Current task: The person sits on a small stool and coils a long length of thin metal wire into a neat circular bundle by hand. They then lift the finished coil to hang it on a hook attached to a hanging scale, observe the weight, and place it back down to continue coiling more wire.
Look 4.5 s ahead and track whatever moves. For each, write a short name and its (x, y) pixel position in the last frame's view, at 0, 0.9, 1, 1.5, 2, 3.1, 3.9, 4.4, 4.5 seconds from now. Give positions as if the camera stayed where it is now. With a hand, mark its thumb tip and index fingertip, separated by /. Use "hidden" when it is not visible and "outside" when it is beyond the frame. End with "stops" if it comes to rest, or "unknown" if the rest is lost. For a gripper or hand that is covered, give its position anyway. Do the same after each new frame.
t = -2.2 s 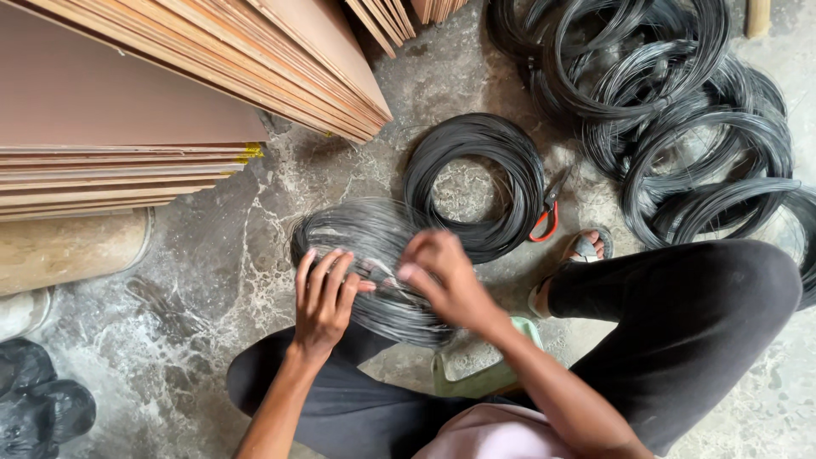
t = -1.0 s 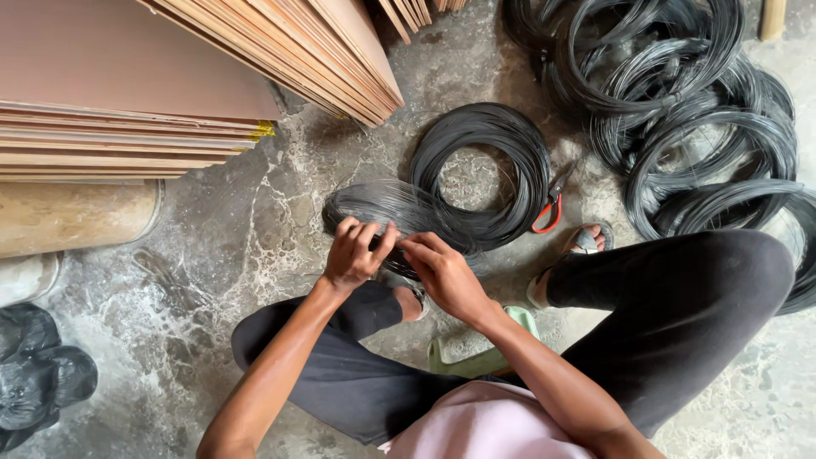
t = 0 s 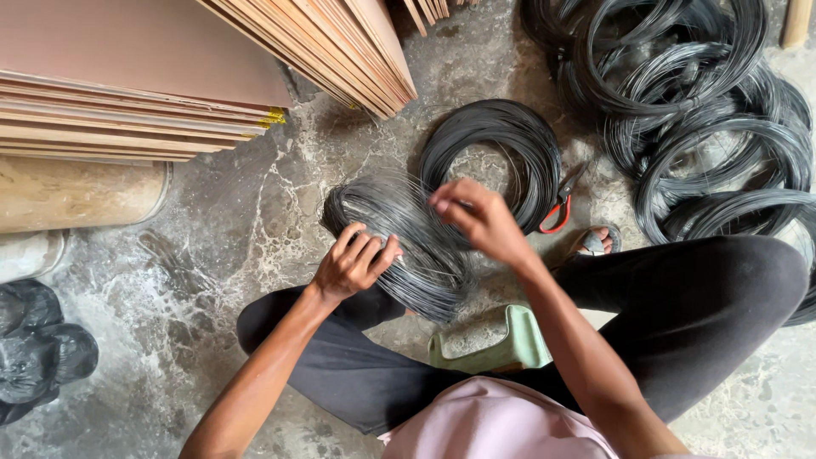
loose bundle of thin wire loops: (396, 246) (395, 247) (391, 252) (379, 248) (392, 255) (385, 243) (385, 257) (381, 247) (382, 245)
left hand: (390, 244)/(396, 238) (390, 246)/(373, 243) (387, 248)/(371, 244) (383, 244)/(383, 225) (379, 245)/(381, 245) (376, 239)/(381, 232) (372, 249)/(378, 245) (375, 241)/(379, 234) (378, 242)/(378, 233)
right hand: (437, 205)/(430, 200) (473, 192)/(512, 169) (473, 185)/(489, 176) (428, 219)/(419, 213) (467, 201)/(501, 171) (419, 269)/(401, 261) (474, 165)/(469, 163) (417, 260)/(406, 257) (413, 272)/(401, 266)

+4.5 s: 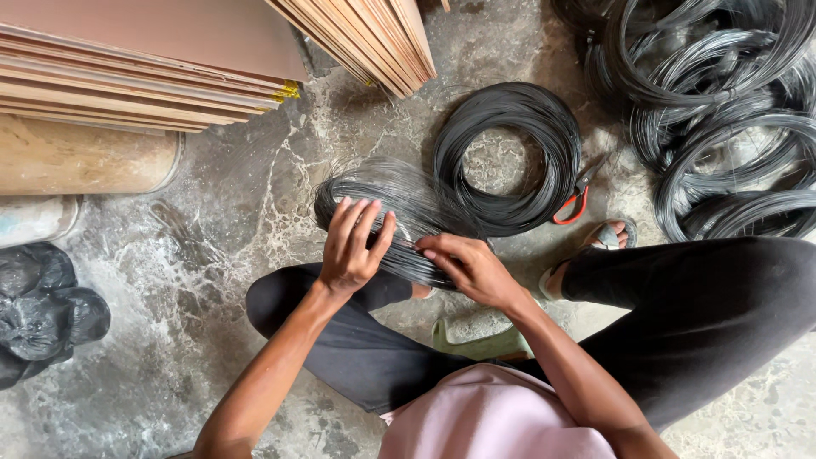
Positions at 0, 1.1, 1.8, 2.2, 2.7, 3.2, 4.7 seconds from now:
left hand: (393, 222)/(393, 212) (383, 218)/(396, 210) (395, 230)/(388, 227) (377, 229)/(372, 225) (375, 227)/(370, 222) (381, 236)/(378, 234) (389, 249)/(402, 246)
right hand: (427, 254)/(415, 248) (451, 210)/(449, 210) (483, 192)/(530, 162) (514, 171)/(535, 154) (522, 158)/(529, 154) (512, 144)/(509, 147) (519, 177)/(549, 149)

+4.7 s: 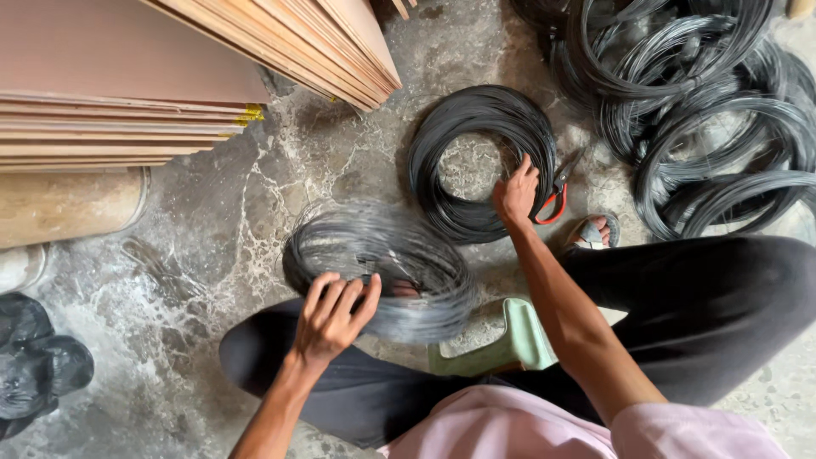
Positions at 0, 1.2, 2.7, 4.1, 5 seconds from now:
loose bundle of thin wire loops: (380, 272) (379, 235) (366, 263) (389, 235) (382, 271)
left hand: (365, 286)/(378, 282) (366, 257)/(381, 248) (351, 267)/(369, 250) (366, 253)/(384, 244) (368, 283)/(385, 269)
right hand: (498, 183)/(525, 153) (472, 173)/(472, 177) (398, 255)/(387, 250) (498, 164)/(509, 143) (405, 260)/(403, 253)

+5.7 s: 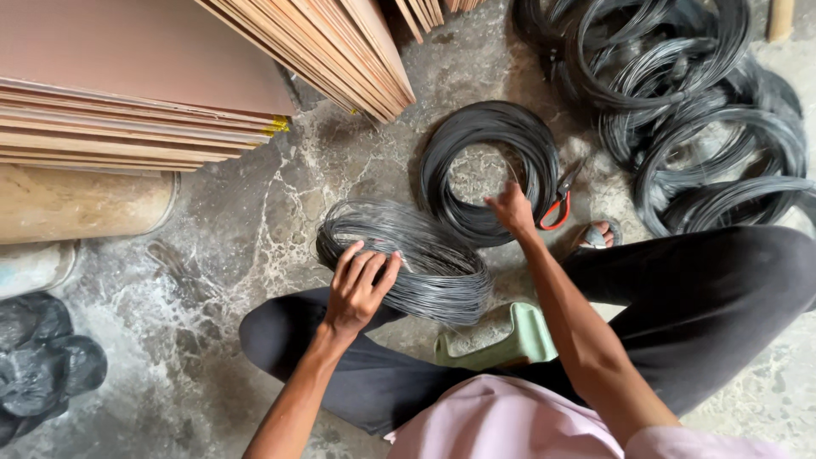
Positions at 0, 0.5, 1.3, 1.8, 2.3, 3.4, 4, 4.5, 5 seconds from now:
loose bundle of thin wire loops: (403, 261) (399, 248) (414, 254) (406, 243) (414, 253) (419, 239) (397, 265) (391, 252) (402, 221)
left hand: (391, 263)/(397, 257) (387, 252)/(400, 240) (394, 256)/(402, 248) (397, 252)/(397, 247) (391, 256)/(401, 252) (393, 243)/(413, 228) (376, 248)/(383, 240) (369, 244)/(368, 247) (382, 242)/(378, 236)
right hand: (485, 198)/(501, 183) (429, 238)/(424, 235) (479, 184)/(476, 180) (418, 265)/(405, 260) (473, 190)/(471, 189) (414, 293)/(410, 246) (446, 225)/(449, 206) (501, 187)/(505, 189) (500, 178)/(513, 151)

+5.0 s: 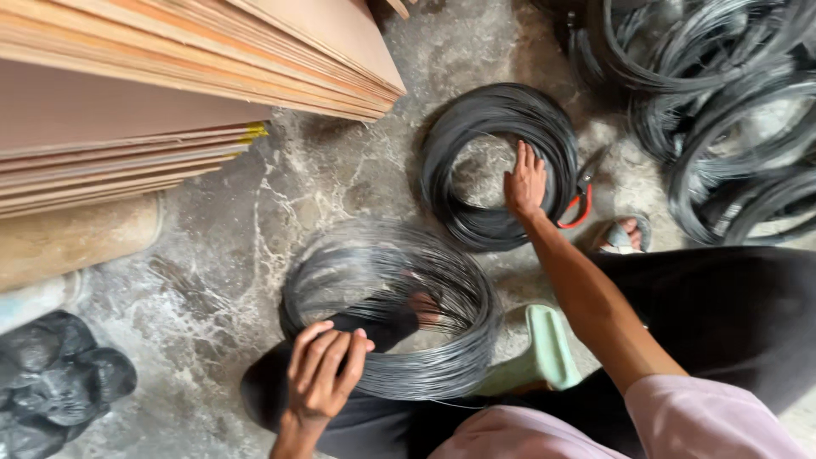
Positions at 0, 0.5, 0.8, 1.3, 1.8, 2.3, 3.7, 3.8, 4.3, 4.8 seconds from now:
loose bundle of thin wire loops: (390, 310) (394, 300) (392, 312) (398, 334) (409, 316) (404, 295) (405, 332) (409, 337) (394, 333) (396, 303)
left hand: (369, 340)/(362, 337) (376, 322)/(376, 321) (379, 329)/(385, 323) (382, 346)/(398, 332) (388, 329)/(403, 320) (384, 326)/(400, 315) (377, 353)/(400, 336) (376, 358)/(399, 338) (374, 361)/(386, 348) (372, 333)/(384, 322)
right hand: (508, 173)/(521, 142) (513, 171)/(513, 175) (454, 235)/(453, 229) (411, 340)/(409, 331) (434, 295)/(440, 285) (517, 172)/(517, 146) (409, 355)/(408, 353) (406, 365)/(407, 367) (500, 216)/(527, 195) (503, 175)/(517, 140)

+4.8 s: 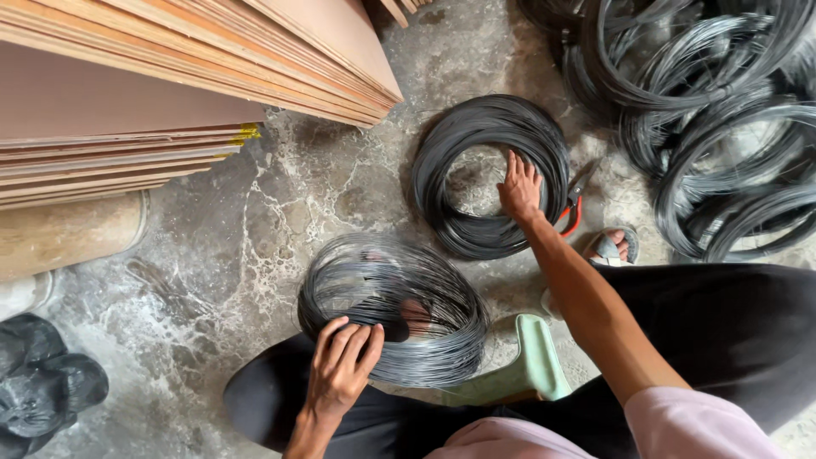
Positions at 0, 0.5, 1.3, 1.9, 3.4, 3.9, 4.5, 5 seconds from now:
loose bundle of thin wire loops: (393, 310) (380, 323) (402, 361) (399, 344) (384, 337) (403, 383) (399, 428) (387, 363)
left hand: (368, 341)/(380, 329) (355, 352)/(373, 343) (372, 369)/(393, 359) (385, 358)/(392, 354) (371, 353)/(395, 340) (378, 349)/(393, 340) (372, 415)/(385, 413) (369, 361)/(367, 365)
right hand: (497, 185)/(511, 151) (456, 239)/(454, 240) (405, 382)/(404, 383) (484, 213)/(486, 204) (409, 349)/(403, 342) (408, 423)/(405, 374) (505, 216)/(559, 174) (447, 246)/(444, 240)

